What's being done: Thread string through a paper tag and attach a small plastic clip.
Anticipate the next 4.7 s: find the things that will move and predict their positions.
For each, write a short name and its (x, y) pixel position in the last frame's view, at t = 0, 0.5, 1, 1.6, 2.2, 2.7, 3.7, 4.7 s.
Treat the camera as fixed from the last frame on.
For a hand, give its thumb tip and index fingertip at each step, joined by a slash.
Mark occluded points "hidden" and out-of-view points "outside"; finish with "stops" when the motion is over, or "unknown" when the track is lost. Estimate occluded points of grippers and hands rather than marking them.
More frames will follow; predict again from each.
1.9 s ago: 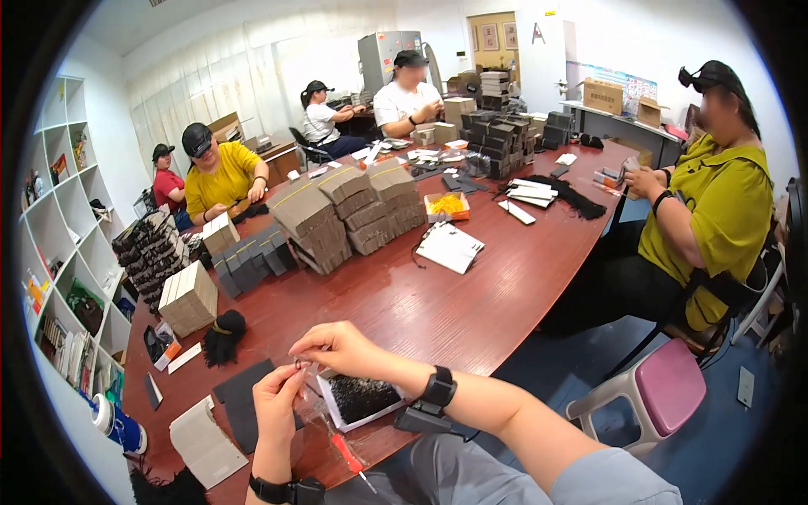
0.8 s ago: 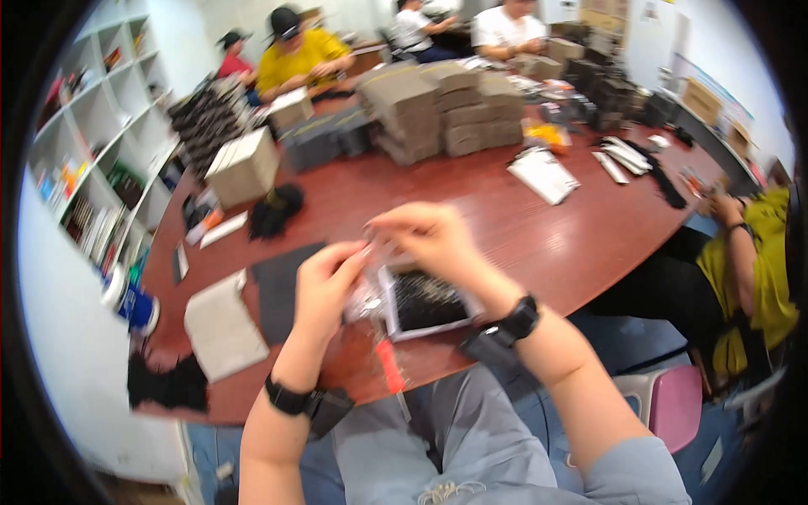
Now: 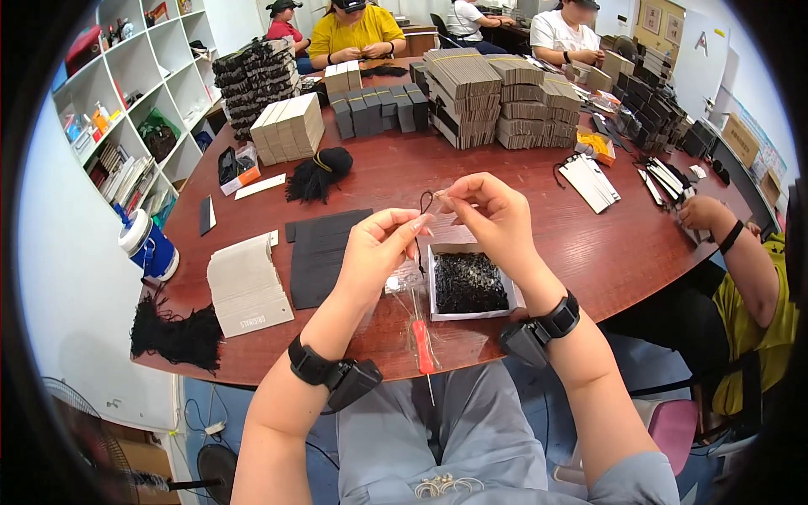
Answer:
black string loop: (420, 225) (330, 277) (314, 394) (462, 450) (494, 452) (510, 448) (463, 426) (449, 419)
white paper tag: (258, 321) (258, 321) (258, 321) (271, 295) (356, 277) (355, 329) (434, 388) (430, 388)
left hand: (419, 220)/(427, 217) (327, 288)/(335, 286) (313, 405)/(322, 392) (262, 307)/(260, 285) (339, 292)/(343, 267) (362, 348)/(363, 333) (436, 396)/(444, 383) (445, 399)/(437, 382)
right hand: (452, 202)/(453, 193) (479, 246)/(481, 229) (325, 411)/(311, 394) (458, 436)/(446, 433) (499, 431)/(489, 427) (509, 431)/(500, 423) (461, 416)/(447, 411) (453, 394)/(445, 382)

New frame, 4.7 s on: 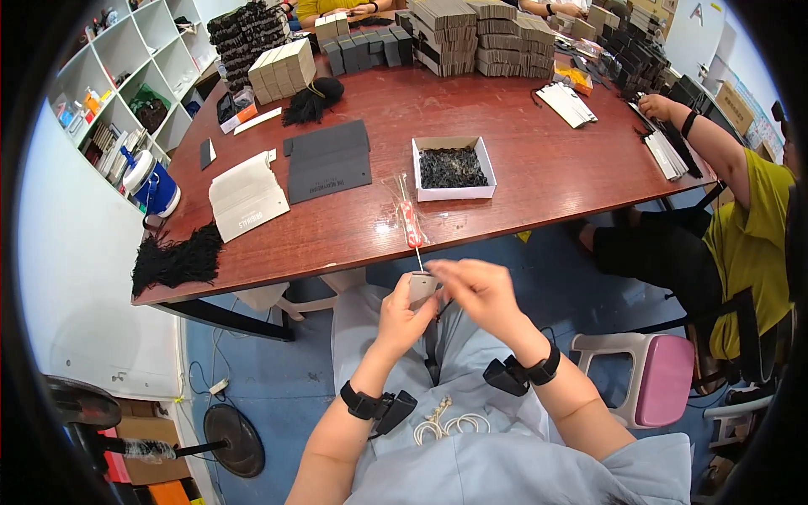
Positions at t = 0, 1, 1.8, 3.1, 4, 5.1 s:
black string loop: (441, 303) (433, 296) (429, 286) (439, 279) (421, 275) (444, 294)
white paper tag: (422, 288) (417, 291) (417, 288) (419, 289) (414, 271) (421, 328)
left hand: (437, 296)/(428, 279) (430, 289)/(426, 277) (430, 288)/(423, 270) (437, 285)/(427, 270) (419, 274)/(415, 264) (430, 330)/(437, 326)
right hand: (442, 276)/(433, 262) (436, 280)/(423, 269) (437, 285)/(425, 270) (437, 269)/(429, 264) (422, 277)/(418, 285) (477, 256)/(467, 265)

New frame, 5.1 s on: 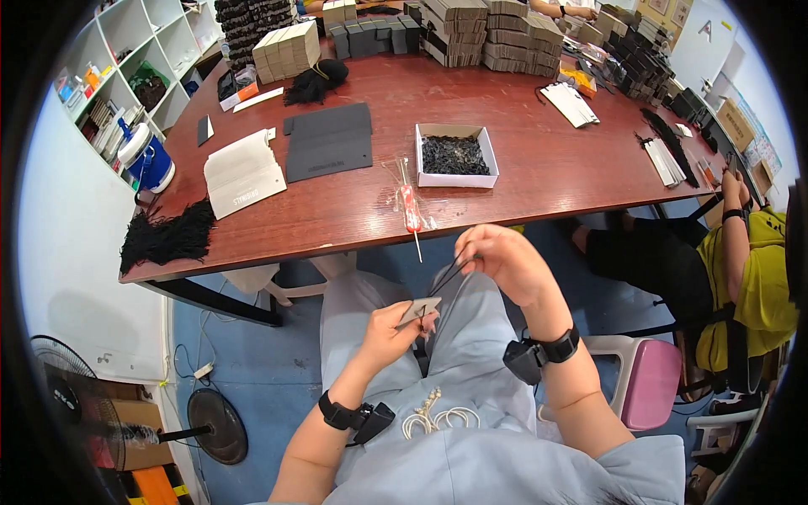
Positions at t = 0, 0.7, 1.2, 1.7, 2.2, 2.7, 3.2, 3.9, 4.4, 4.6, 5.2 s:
black string loop: (446, 278) (423, 308) (454, 268) (330, 273) (299, 298) (409, 159) (543, 90) stops
white paper tag: (418, 313) (415, 338) (409, 343) (357, 336) (360, 346) (481, 198) (567, 109) stops
left hand: (425, 317)/(431, 313) (439, 337)/(442, 337) (415, 330)/(429, 338) (336, 308)/(365, 302) (269, 277)/(294, 267) (313, 278)/(331, 279) (328, 298)/(341, 298) (217, 215)/(212, 203) (192, 242)/(192, 233) (197, 236)/(197, 223) (204, 225)/(202, 221)
right hand: (479, 243)/(468, 251) (434, 305)/(417, 278) (498, 212)/(488, 203) (445, 238)/(442, 215) (404, 373)/(415, 383) (533, 212)/(535, 233) (576, 114)/(584, 115) (533, 162)/(537, 144) (533, 162)/(534, 149) (530, 159)/(531, 148) (530, 168)/(531, 162)

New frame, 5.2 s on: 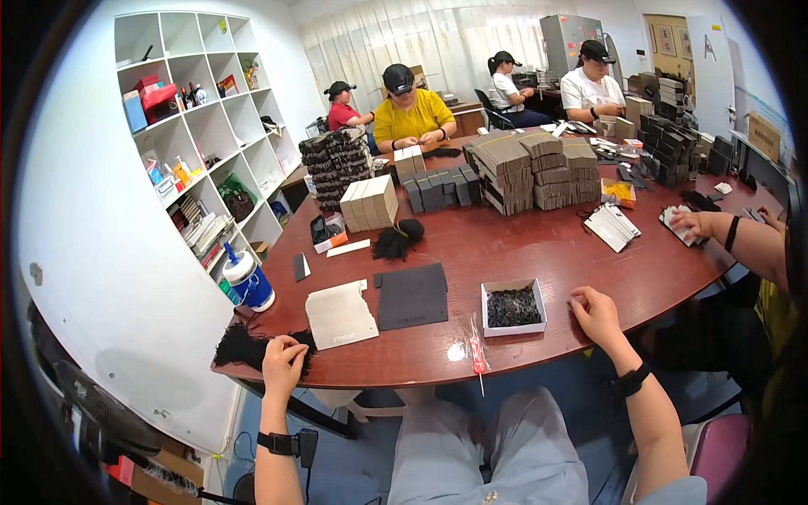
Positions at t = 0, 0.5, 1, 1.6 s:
left hand: (304, 352)/(302, 349) (320, 343)/(318, 336) (302, 357)/(300, 354) (294, 350)/(294, 347)

